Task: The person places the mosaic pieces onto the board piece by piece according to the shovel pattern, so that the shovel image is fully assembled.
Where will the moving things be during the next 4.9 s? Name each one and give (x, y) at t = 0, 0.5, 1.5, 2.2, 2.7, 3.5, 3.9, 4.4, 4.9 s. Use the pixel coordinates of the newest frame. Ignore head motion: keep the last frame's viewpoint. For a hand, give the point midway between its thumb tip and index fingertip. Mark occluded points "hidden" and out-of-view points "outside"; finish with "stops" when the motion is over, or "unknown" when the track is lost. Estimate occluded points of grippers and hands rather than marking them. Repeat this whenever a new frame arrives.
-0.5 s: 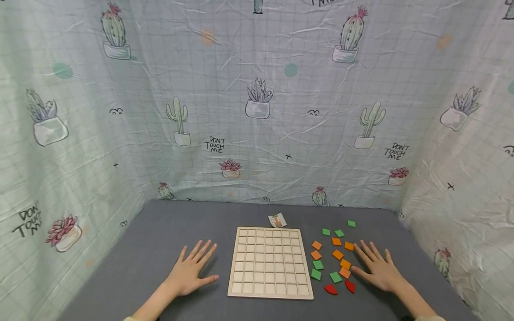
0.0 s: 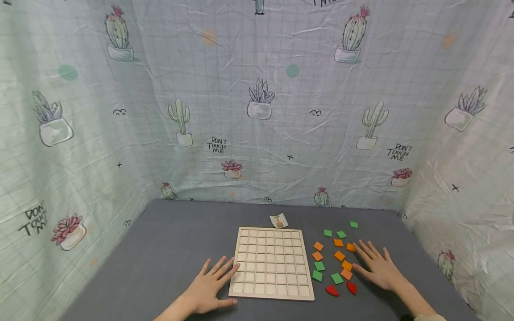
right hand: (352, 256) (352, 252) (354, 234) (355, 226) (356, 229) (357, 232) (356, 232) (355, 235) (352, 234)

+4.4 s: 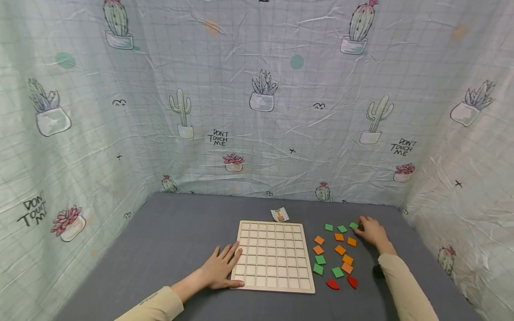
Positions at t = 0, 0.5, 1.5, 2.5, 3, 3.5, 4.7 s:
green square tile: (353, 226) (351, 225) (320, 232) (289, 238) (278, 237) (272, 232) (266, 225)
right hand: (356, 230) (353, 229) (322, 235) (290, 242) (280, 241) (273, 235) (266, 226)

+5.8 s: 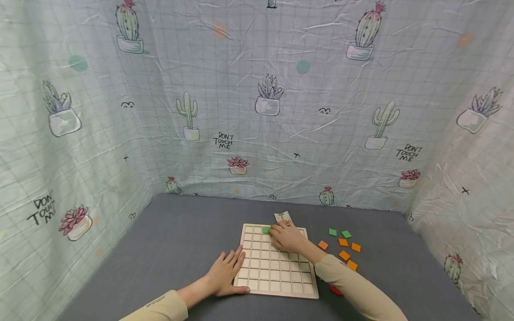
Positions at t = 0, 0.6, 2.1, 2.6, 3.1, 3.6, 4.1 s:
right hand: (268, 237) (267, 242) (305, 230) (327, 231) (341, 233) (347, 232) (352, 234)

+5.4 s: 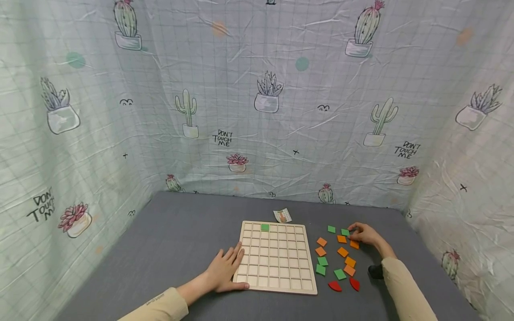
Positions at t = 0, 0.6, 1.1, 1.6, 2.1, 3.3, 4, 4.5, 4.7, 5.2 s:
green square tile: (345, 232) (345, 232) (346, 232) (347, 231) (347, 230) (326, 239) (307, 239) (296, 239) (292, 238) (283, 233)
right hand: (348, 236) (348, 236) (349, 236) (350, 234) (348, 233) (328, 242) (310, 242) (298, 241) (294, 239) (284, 234)

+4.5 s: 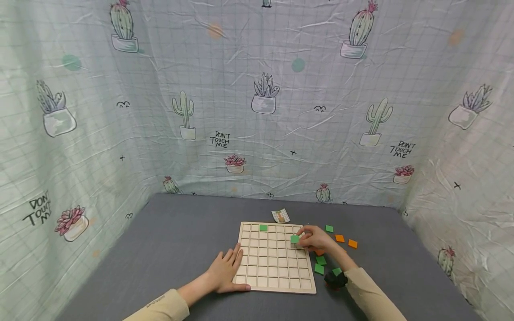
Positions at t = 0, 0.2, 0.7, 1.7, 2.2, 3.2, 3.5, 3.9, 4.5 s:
green square tile: (295, 239) (290, 238) (282, 233) (274, 228) stops
right hand: (297, 240) (292, 239) (283, 234) (275, 228) (274, 228) (273, 228) (274, 227) (275, 226) (292, 223)

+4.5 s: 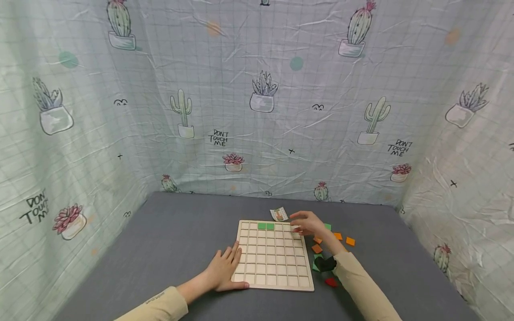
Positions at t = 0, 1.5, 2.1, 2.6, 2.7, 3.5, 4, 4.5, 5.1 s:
right hand: (291, 220) (336, 232) (336, 229) (333, 227) stops

